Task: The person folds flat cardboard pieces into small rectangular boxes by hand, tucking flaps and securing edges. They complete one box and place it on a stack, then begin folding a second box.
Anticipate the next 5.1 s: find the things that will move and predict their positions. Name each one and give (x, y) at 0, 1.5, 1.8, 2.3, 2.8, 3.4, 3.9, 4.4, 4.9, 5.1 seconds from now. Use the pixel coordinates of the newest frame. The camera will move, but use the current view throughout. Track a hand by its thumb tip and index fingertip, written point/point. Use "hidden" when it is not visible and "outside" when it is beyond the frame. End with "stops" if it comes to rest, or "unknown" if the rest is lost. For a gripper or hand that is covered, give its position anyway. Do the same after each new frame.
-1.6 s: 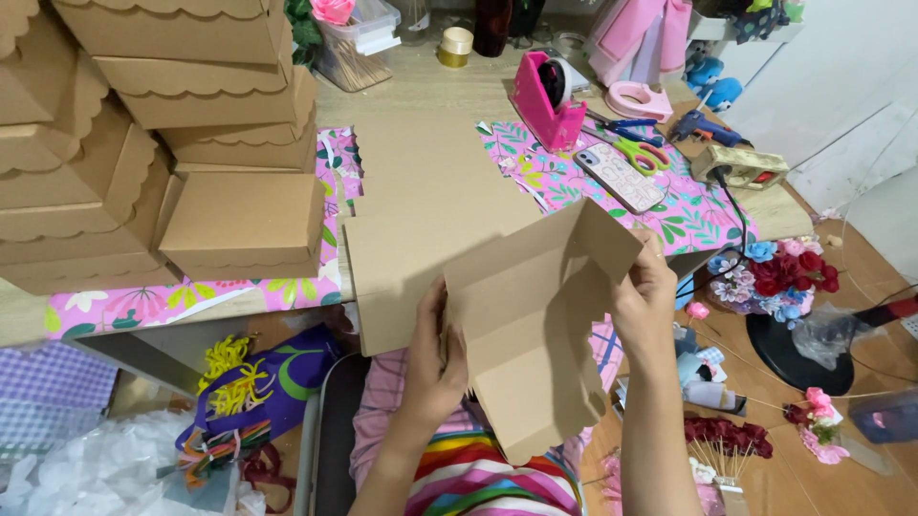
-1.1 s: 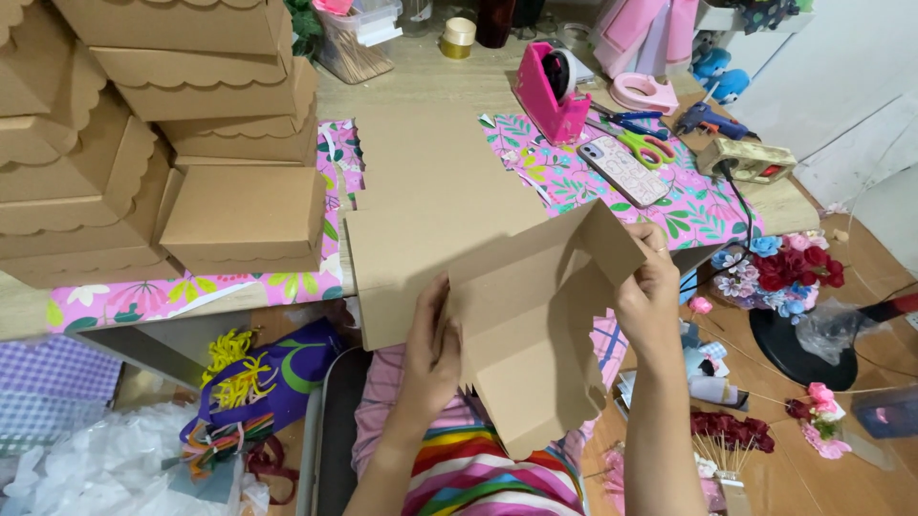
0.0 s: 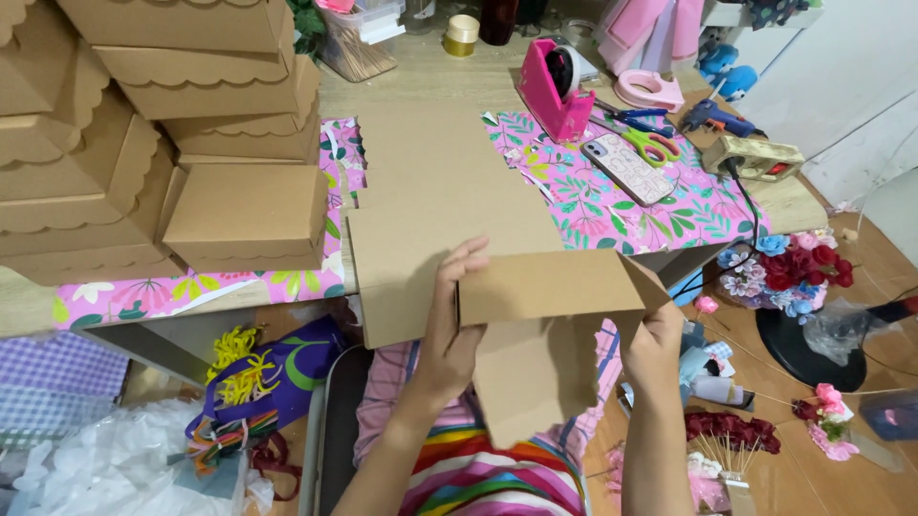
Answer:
brown cardboard box: (545, 327) (489, 302) (479, 301) (472, 302) (473, 303) (469, 308) (468, 309) (466, 310) (454, 318) (453, 318)
left hand: (481, 319)/(489, 261) (569, 322)/(571, 302) (552, 316)/(556, 310) (548, 318)/(549, 312) (549, 320)/(550, 312) (556, 324)/(556, 325) (556, 323)/(556, 323) (556, 323)/(555, 327) (542, 315)/(534, 300) (535, 309)/(529, 295)
right hand: (615, 283)/(614, 261) (560, 317)/(594, 292) (548, 328)/(576, 295) (582, 304)/(567, 294) (568, 306)/(566, 304) (569, 307)/(568, 308) (565, 311)/(564, 305) (561, 316)/(560, 306) (562, 302)/(567, 300) (557, 306)/(560, 305)

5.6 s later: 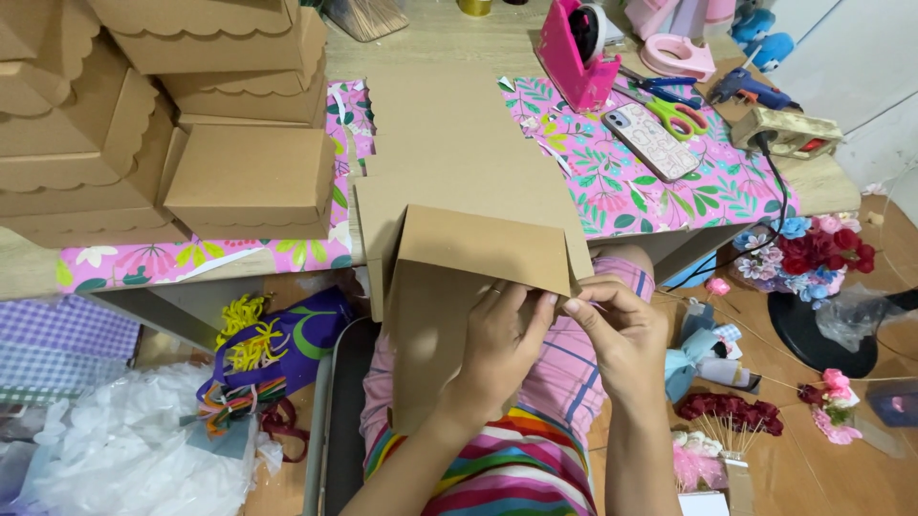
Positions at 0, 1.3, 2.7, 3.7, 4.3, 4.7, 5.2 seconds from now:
brown cardboard box: (466, 294) (467, 289) (563, 273) (561, 271) (558, 271) stops
left hand: (551, 295)/(547, 276) (562, 254)/(563, 249) (573, 300)/(548, 272) (551, 292)/(551, 283) (552, 285)/(546, 284) (547, 283)/(544, 284) (531, 274)/(528, 271)
right hand: (567, 300)/(571, 301) (568, 282)/(573, 293) (611, 297)/(609, 283) (578, 303)/(589, 289) (570, 306)/(582, 288) (564, 305)/(585, 282) (551, 305)/(563, 284)

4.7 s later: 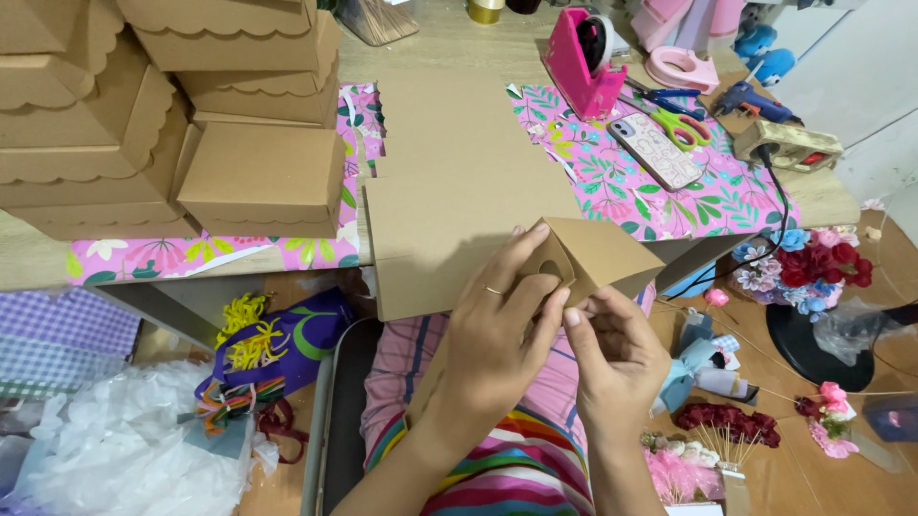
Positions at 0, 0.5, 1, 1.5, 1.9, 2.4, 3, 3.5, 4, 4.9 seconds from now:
brown cardboard box: (565, 280) (563, 284) (563, 290) (548, 283) (544, 279) (537, 276) (498, 281) (507, 290) stops
left hand: (558, 291)/(554, 292) (543, 281)/(540, 278) (542, 283)/(540, 282) (538, 283)/(521, 231) (515, 266)/(526, 228) (492, 256)/(505, 217) (458, 214)/(428, 155) (444, 284)/(443, 271) (467, 286)/(447, 283) (408, 345)/(451, 323)
right hand: (572, 313)/(593, 291) (559, 313)/(571, 293) (550, 283)/(554, 275) (539, 275)/(536, 258) (524, 261)/(519, 306) (496, 260)/(499, 262) (625, 279)/(619, 270) (563, 307)/(573, 286) (583, 291)/(579, 280) (571, 381)/(526, 332)

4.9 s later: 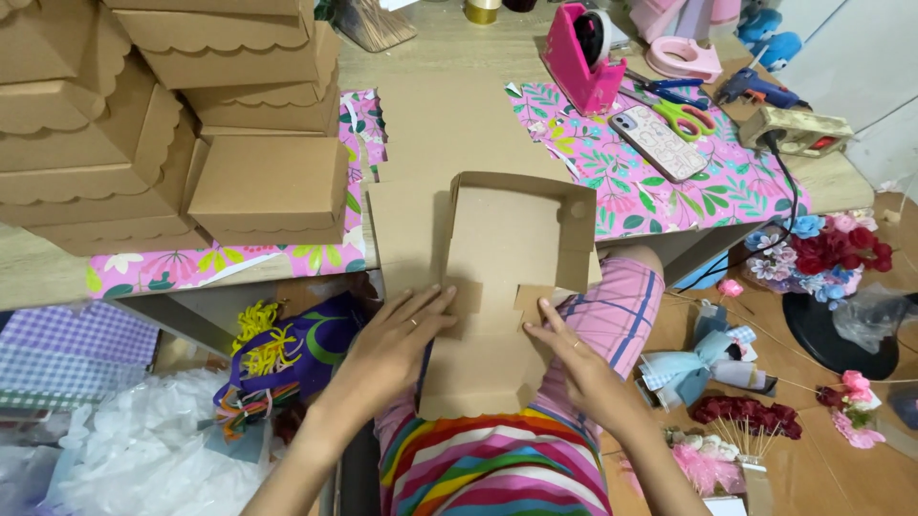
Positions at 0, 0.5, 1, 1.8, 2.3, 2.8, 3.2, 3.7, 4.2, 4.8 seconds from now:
brown cardboard box: (502, 287) (500, 285) (516, 278) (517, 227) (517, 185) (500, 201) (486, 217) (478, 244) (471, 241) (476, 253)
left hand: (407, 346)/(449, 323) (437, 331)/(462, 304) (450, 306)/(464, 281) (437, 253)/(431, 254) (431, 282)/(429, 253) (493, 256)/(495, 252) (537, 273)/(524, 281) (524, 258)/(511, 280) (524, 243)/(523, 257) (525, 254)/(524, 258)
right hand: (573, 376)/(527, 328) (546, 367)/(530, 321) (576, 313)/(552, 293) (573, 268)/(560, 256) (525, 259)/(528, 257) (536, 277)/(540, 281) (538, 280)/(544, 280) (597, 274)/(601, 272) (564, 236)/(561, 252) (554, 269)/(551, 269)

